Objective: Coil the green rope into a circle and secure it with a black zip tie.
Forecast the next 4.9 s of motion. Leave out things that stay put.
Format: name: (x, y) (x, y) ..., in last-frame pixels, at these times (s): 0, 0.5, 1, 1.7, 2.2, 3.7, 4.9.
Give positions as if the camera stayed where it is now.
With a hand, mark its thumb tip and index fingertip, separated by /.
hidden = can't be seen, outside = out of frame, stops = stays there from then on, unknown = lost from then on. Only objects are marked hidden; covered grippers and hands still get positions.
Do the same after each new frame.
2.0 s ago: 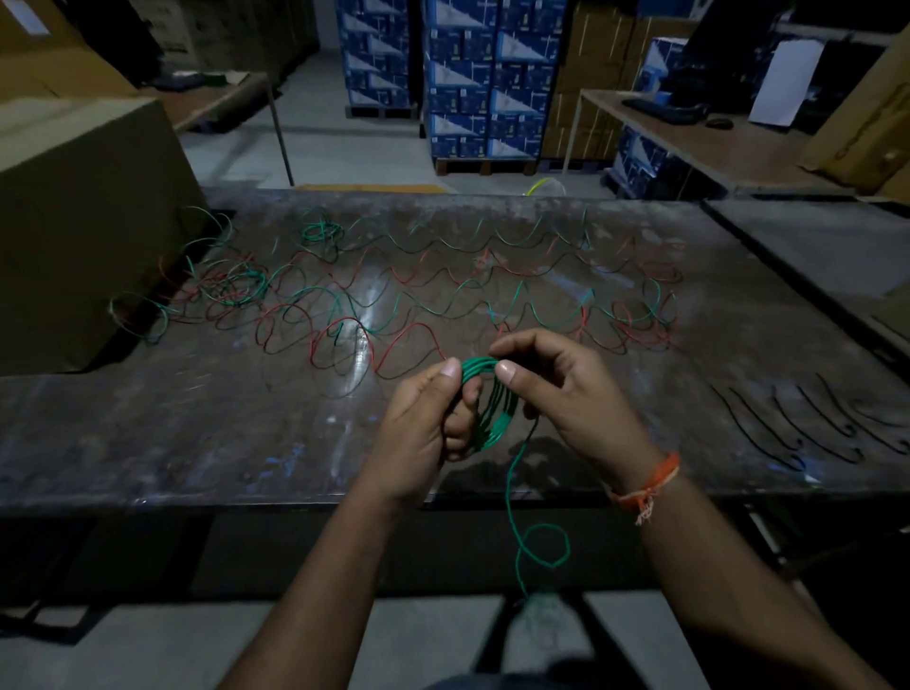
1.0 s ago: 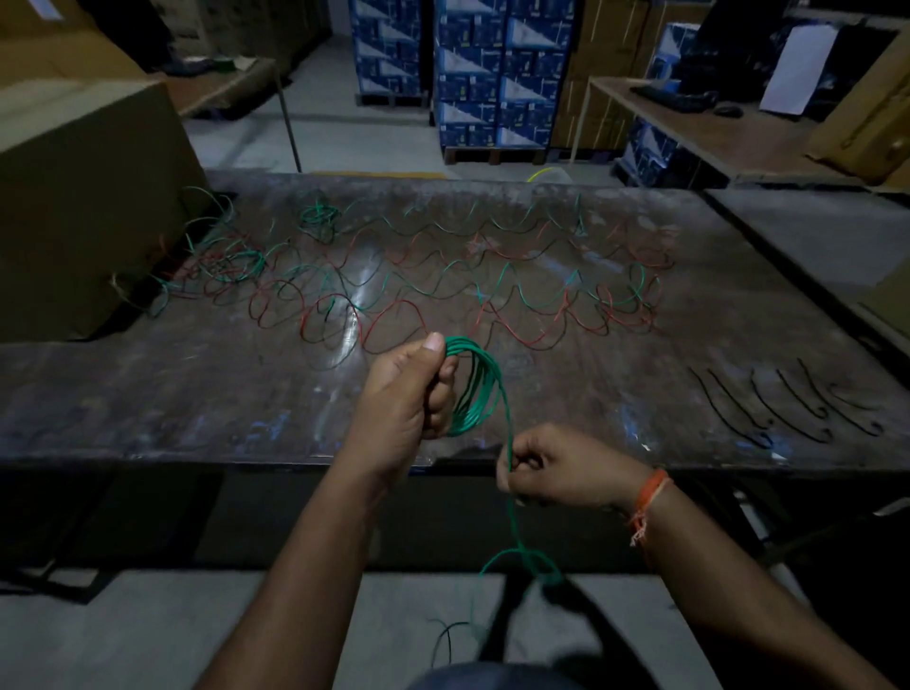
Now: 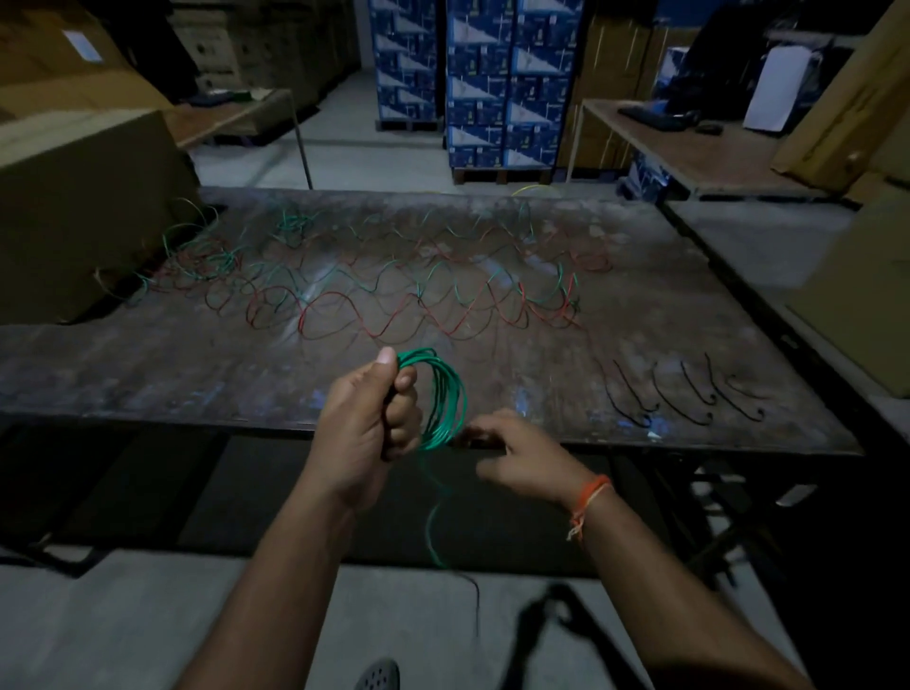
green rope: (438, 397) (426, 361) (368, 326) (307, 283) (342, 295) (398, 250) (386, 257)
left hand: (393, 346)/(399, 388) (400, 306)/(411, 346) (354, 280)/(351, 311) (291, 268)/(304, 281) (338, 278)/(349, 303) (385, 240)/(400, 270) (363, 235)/(372, 251)
right hand: (473, 470)/(455, 450) (440, 330)/(423, 342) (379, 293)/(374, 320) (342, 344)/(337, 343) (355, 291)/(346, 279) (421, 300)/(429, 310) (393, 320)/(412, 330)

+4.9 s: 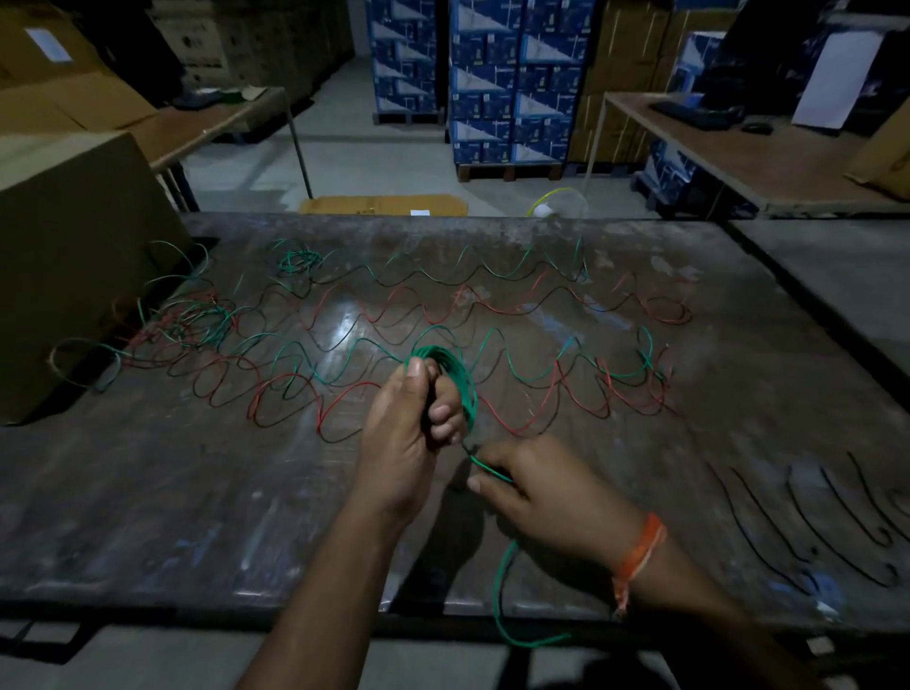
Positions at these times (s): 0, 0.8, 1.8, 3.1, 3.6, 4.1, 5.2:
green rope: (452, 384) (506, 433) (419, 397) (436, 420) (554, 443) (683, 472) (697, 489)
black zip tie: (751, 542) (751, 542) (751, 542) (751, 542) (751, 542) (751, 542) (734, 492)
left hand: (420, 359)/(437, 386) (476, 399)/(488, 440) (392, 366)/(416, 386) (422, 405)/(435, 419) (546, 379)/(535, 385) (669, 413)/(663, 429) (673, 438)/(671, 453)
right hand: (464, 474)/(491, 487) (517, 387)/(514, 391) (442, 458)/(453, 466) (446, 400)/(448, 375) (560, 407)/(557, 378) (692, 439)/(682, 417) (718, 520)/(746, 512)

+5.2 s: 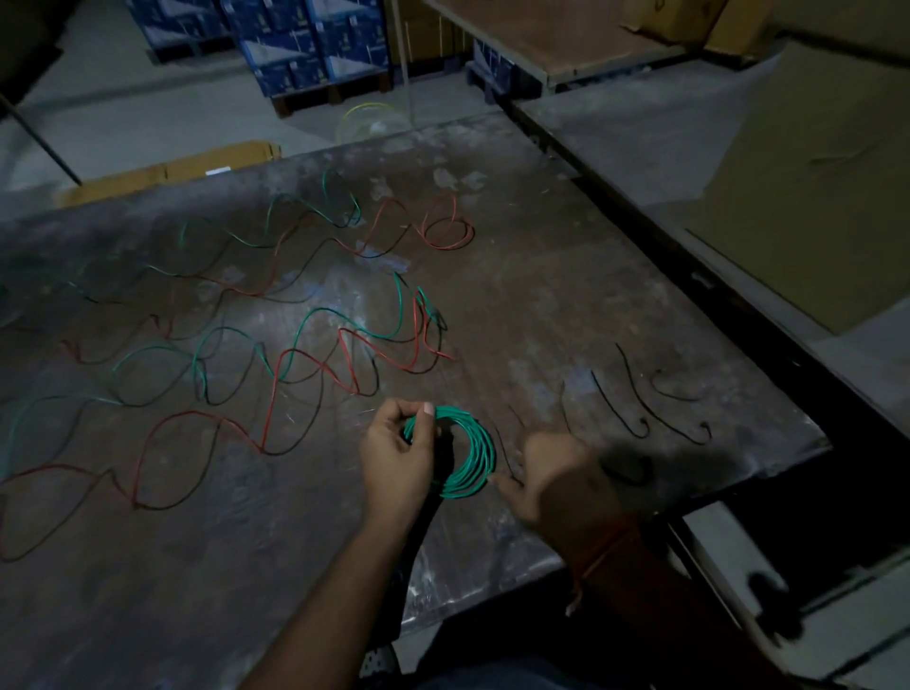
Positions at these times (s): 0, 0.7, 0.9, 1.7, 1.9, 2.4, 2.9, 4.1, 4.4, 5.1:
green rope: (461, 451) (456, 452) (455, 453) (448, 455) (448, 456) (452, 458) (453, 463) (454, 473) (460, 463) (465, 469)
black zip tie: (516, 427) (517, 367) (517, 378) (458, 427) (461, 430) (457, 400) (461, 403) (451, 407) (445, 404) (442, 412)
left hand: (427, 403)/(429, 419) (422, 406)/(425, 422) (422, 402)/(425, 416) (415, 409)/(408, 393) (421, 411)/(427, 427) (425, 406)/(432, 414) (435, 412)/(430, 426) (438, 413)/(433, 430) (441, 409)/(433, 435) (447, 413)/(441, 436)
right hand: (488, 475)/(516, 453) (506, 400)/(508, 380) (491, 408)/(489, 394) (466, 436)/(450, 432) (462, 435)/(448, 430) (454, 430)/(453, 408) (465, 402)/(459, 398) (443, 403)/(449, 413) (439, 375)/(451, 400) (428, 400)/(446, 413)

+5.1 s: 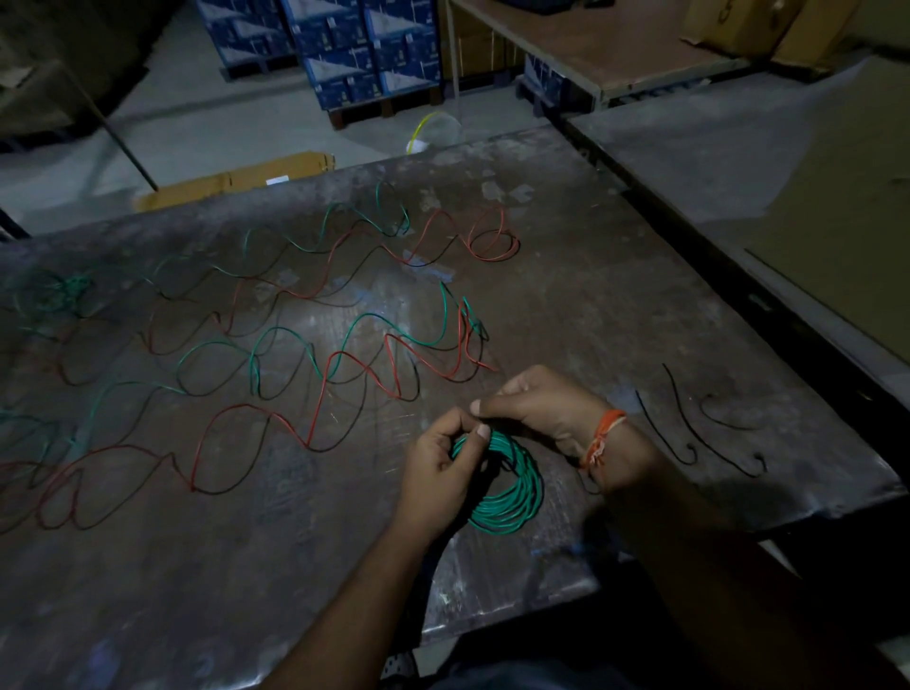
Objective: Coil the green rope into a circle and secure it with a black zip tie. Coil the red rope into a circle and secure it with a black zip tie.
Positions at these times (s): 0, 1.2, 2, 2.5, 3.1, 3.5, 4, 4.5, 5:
green rope: (502, 481) (509, 479) (653, 293) (653, 318) (669, 318) (669, 318) hidden hidden hidden
black zip tie: (481, 423) (501, 370) (628, 249) (641, 266) (632, 272) (632, 272) hidden hidden hidden
red rope: (260, 410) (260, 410) (260, 410) (260, 410) (307, 394) (143, 549) outside outside outside
left hand: (486, 424)/(479, 446) (496, 422)/(489, 453) (637, 275)/(628, 265) (631, 308)/(624, 286) (313, 430)/(300, 423) (241, 554)/(233, 560) outside outside outside
right hand: (468, 409)/(485, 423) (509, 293)/(515, 301) (674, 275)/(665, 262) (675, 287)/(682, 281) (443, 368)/(440, 379) (365, 482)/(344, 497) (253, 581)/(219, 602) (234, 535)/(206, 554) (164, 597)/(134, 616)

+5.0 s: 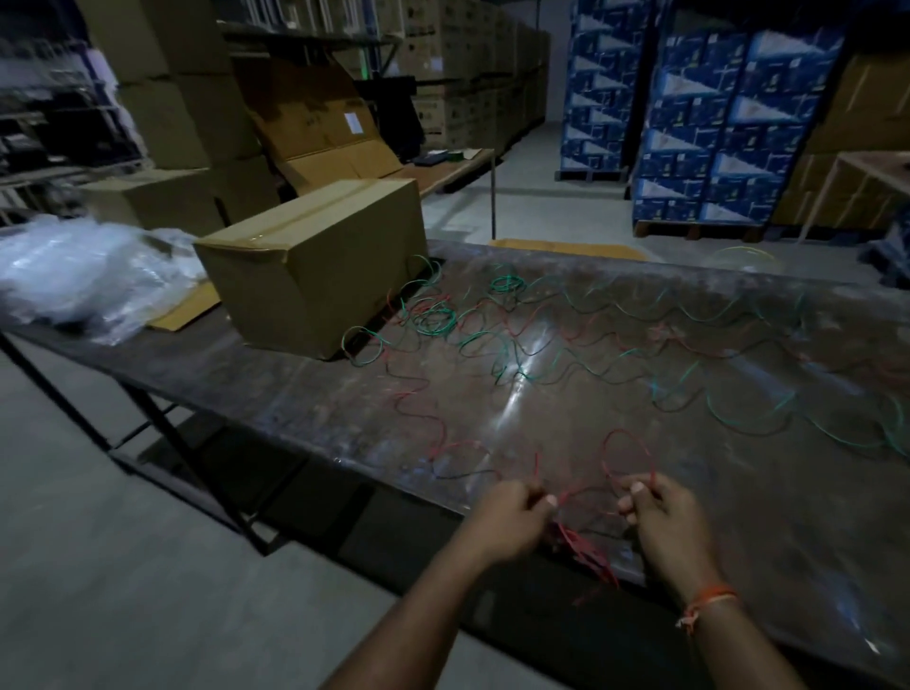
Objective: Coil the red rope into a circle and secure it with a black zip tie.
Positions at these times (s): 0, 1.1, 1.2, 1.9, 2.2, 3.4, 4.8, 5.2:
red rope: (562, 519) (566, 481) (571, 463) (478, 423) (433, 408) (468, 431) (582, 535) (571, 529)
green rope: (576, 370) (576, 370) (576, 370) (509, 367) (514, 362) (520, 364) (569, 354) (565, 354)
left hand: (552, 499)/(546, 517) (438, 403)/(420, 369) (438, 403)/(421, 375) (373, 380)/(364, 374) (371, 370)/(360, 359) (368, 344)/(366, 350) (464, 430)/(467, 402) (477, 438)/(466, 427)
right hand: (637, 486)/(618, 485) (650, 491)/(635, 498) (637, 472)/(624, 475) (440, 412)/(452, 350) (420, 398)/(433, 391) (504, 459)/(509, 463) (567, 503)/(591, 522) (559, 499)/(578, 526)

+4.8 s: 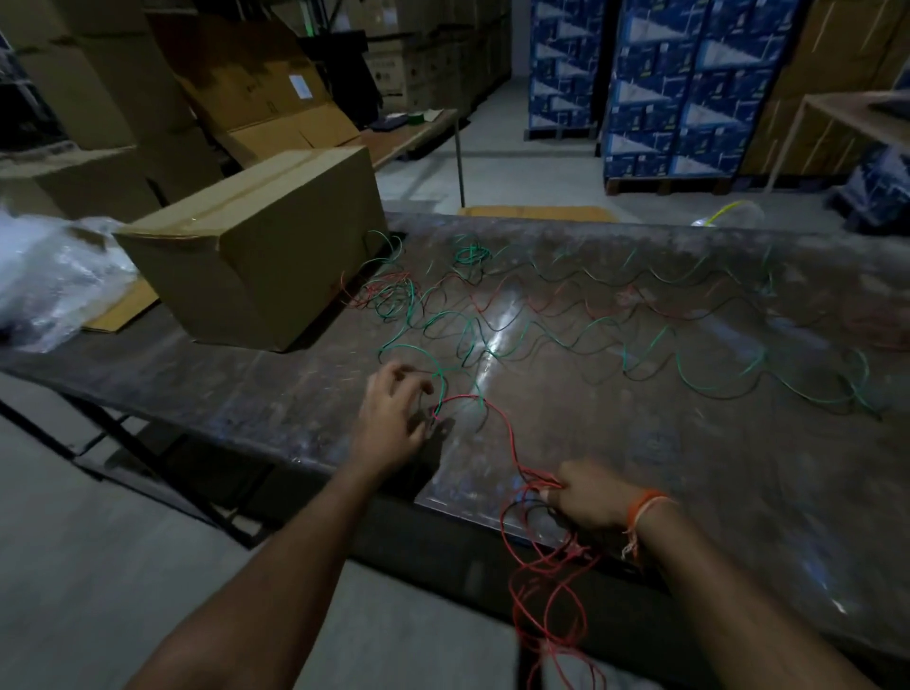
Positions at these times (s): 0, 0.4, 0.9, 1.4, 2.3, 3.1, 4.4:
red rope: (545, 534) (536, 529) (529, 533) (588, 552) (751, 632) (676, 513) (878, 613)
green rope: (533, 330) (531, 329) (535, 328) (551, 342) stops
left hand: (428, 419)/(429, 389) (444, 424)/(432, 413) (427, 377)/(436, 367) (477, 429)/(489, 419) (668, 500)/(679, 522) (589, 385)/(632, 381) (815, 524)/(860, 592)
right hand: (536, 489)/(560, 506) (528, 486)/(548, 512) (524, 486)/(547, 508) (581, 520)/(607, 542) (733, 471)/(727, 499) (677, 566)/(662, 575) (871, 541)/(858, 573)

